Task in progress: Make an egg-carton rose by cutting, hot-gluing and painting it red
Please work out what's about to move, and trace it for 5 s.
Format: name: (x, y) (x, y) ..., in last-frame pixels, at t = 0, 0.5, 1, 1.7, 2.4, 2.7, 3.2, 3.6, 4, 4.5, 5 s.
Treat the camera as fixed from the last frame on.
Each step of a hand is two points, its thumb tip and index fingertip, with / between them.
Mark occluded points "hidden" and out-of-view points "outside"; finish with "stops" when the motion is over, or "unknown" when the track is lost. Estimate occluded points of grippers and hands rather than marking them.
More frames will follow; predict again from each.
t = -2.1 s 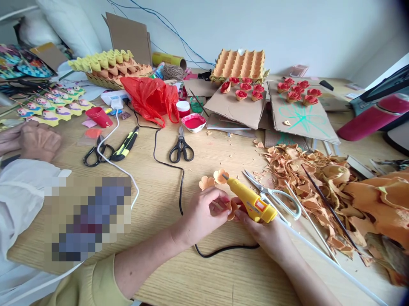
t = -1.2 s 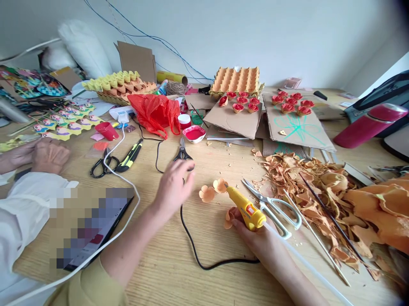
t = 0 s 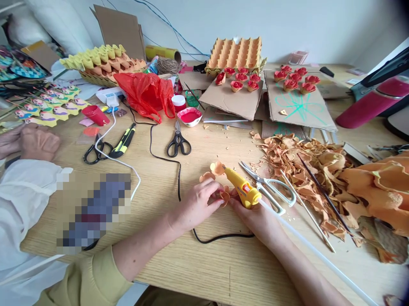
yellow hot glue gun: (243, 187) (243, 189) (243, 189) (242, 189) (245, 190) (244, 190) (243, 190) (243, 190) (246, 189) (251, 188) (268, 184)
curled orange egg-carton rosebud: (225, 196) (225, 197) (226, 197) (227, 198) (228, 199) (228, 199) (229, 197) (230, 197) (231, 196) (232, 198) (234, 198)
left hand: (223, 201)/(224, 197) (223, 200)/(223, 196) (223, 199)/(226, 193) (225, 200)/(227, 195) (226, 200)/(228, 200) (226, 199)/(229, 199) (226, 198)/(231, 198) (225, 198)/(229, 199) (227, 201)/(232, 199) (230, 201)/(234, 201) (229, 202)/(235, 203)
right hand: (227, 196)/(229, 196) (228, 198)/(227, 199) (230, 197)/(229, 197) (230, 202)/(229, 197) (232, 202)/(232, 198) (232, 201)/(231, 198) (233, 202)/(232, 197) (233, 200)/(233, 197) (235, 198)/(235, 195) (239, 196)/(239, 197) (249, 191)/(249, 189)

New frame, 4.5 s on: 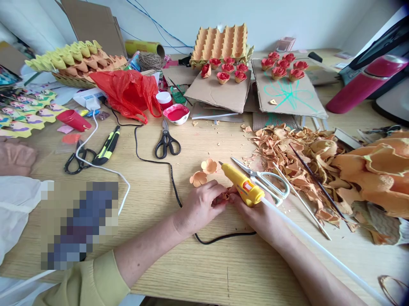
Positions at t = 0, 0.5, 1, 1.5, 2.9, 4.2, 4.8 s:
yellow hot glue gun: (243, 184) (260, 179) (259, 204) (253, 206) (250, 209) stops
curled orange egg-carton rosebud: (226, 196) (228, 196) (212, 182) stops
left hand: (224, 199)/(228, 199) (223, 200)/(229, 201) (211, 186)/(216, 182) (209, 186)/(213, 179) (210, 186)/(215, 180) stops
right hand: (232, 194)/(232, 195) (241, 188)/(242, 186) (241, 211)/(243, 218) (236, 215)/(238, 220) (235, 212)/(246, 223) stops

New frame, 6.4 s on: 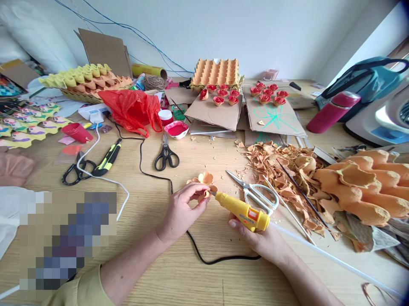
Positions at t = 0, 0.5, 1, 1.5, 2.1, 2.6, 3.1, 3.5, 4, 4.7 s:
yellow hot glue gun: (244, 212) (267, 201) (242, 207) (235, 208) (213, 186) (213, 185) (217, 187) (234, 203) (259, 195) (248, 207)
curled orange egg-carton rosebud: (208, 193) (224, 220) (244, 259) (234, 244) (225, 228) (226, 228) (228, 231) (237, 256) (228, 240) (202, 186)
left hand: (206, 197)/(210, 191) (221, 226)/(225, 220) (249, 286)/(245, 271) unknown
right hand: (230, 220)/(232, 225) (249, 204)/(241, 205) (236, 218)/(220, 212) (236, 224)/(216, 211) (281, 199)/(269, 188) (274, 197)/(265, 192) (266, 200)/(258, 195) (237, 219)/(216, 210) (261, 204)/(240, 197) (250, 213)/(230, 214)

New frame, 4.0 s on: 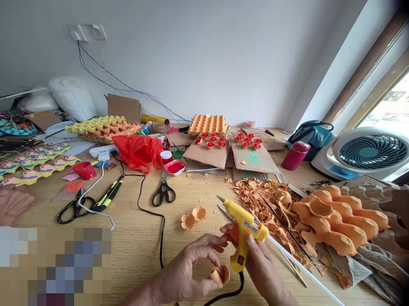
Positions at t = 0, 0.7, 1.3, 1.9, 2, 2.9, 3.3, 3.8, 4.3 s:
yellow hot glue gun: (244, 226) (236, 238) (237, 242) (235, 245) (236, 246) (234, 247) (240, 238) stops
curled orange egg-carton rosebud: (220, 275) (196, 220) (196, 219) (200, 224) (199, 224) (198, 227) (193, 225) (194, 229) (194, 230)
left hand: (220, 287)/(222, 276) (197, 227)/(197, 220) (199, 226)/(196, 220) (201, 233)/(201, 223) (200, 232)/(201, 223) (199, 231)/(201, 224) (196, 224)/(197, 223) (193, 224)/(196, 227) (192, 225)/(195, 227)
right hand: (246, 234)/(229, 230) (238, 244)/(222, 247) (238, 251)/(224, 252) (233, 257)/(224, 256) (234, 259)/(225, 258) (231, 263)/(226, 264) (245, 242)/(231, 255) stops

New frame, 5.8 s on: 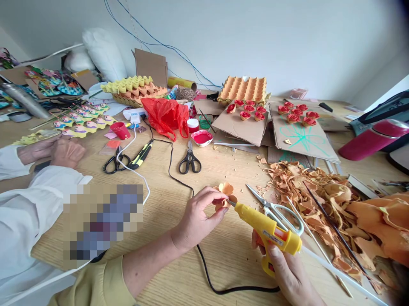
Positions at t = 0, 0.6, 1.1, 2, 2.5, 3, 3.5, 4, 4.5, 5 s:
yellow hot glue gun: (268, 231) (265, 235) (267, 233) (294, 224) (314, 233) (293, 225) (307, 216) (263, 216) (264, 216) (268, 215)
curled orange egg-carton rosebud: (227, 202) (227, 203) (225, 200) (226, 207) (224, 208) (223, 206) (227, 206) (241, 226) (242, 228) (245, 232)
left hand: (228, 207)/(232, 200) (228, 206)/(232, 200) (223, 205)/(228, 200) (224, 210)/(230, 208) (224, 209)/(226, 209) (225, 207)/(225, 208) (227, 213)/(227, 209) (237, 229)/(243, 229) (237, 230)/(246, 231) (235, 232)/(250, 231)
right hand: (266, 246)/(254, 244) (261, 250)/(254, 250) (265, 250)/(256, 244) (311, 222)/(278, 233) (334, 229)/(296, 241) (308, 220)/(277, 232) (324, 217)/(295, 216) (246, 232)/(246, 228) (247, 232)/(247, 224) (247, 230)/(249, 217)

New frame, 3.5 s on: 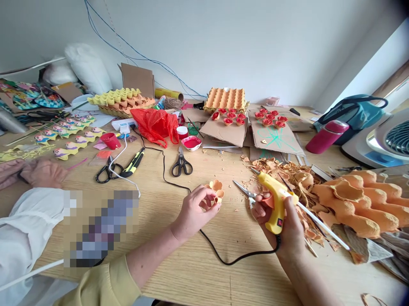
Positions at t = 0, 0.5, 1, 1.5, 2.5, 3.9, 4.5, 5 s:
yellow hot glue gun: (276, 196) (245, 202) (246, 201) (249, 200) (249, 200) (251, 198) (246, 201) (250, 199)
curled orange egg-carton rosebud: (217, 198) (228, 212) (230, 214) (232, 216) (230, 215) (229, 216) stops
left hand: (217, 204)/(217, 200) (226, 216)/(230, 214) (226, 217)/(233, 215) (225, 217)/(235, 214) (224, 217)/(232, 214) (223, 217)/(229, 216) stops
right hand: (287, 194)/(268, 197) (232, 215)/(233, 214) (233, 214)/(234, 210) (234, 214)/(235, 206) (231, 216)/(235, 204) (233, 212)/(235, 204) (233, 213)/(230, 209) (238, 209)/(238, 205)

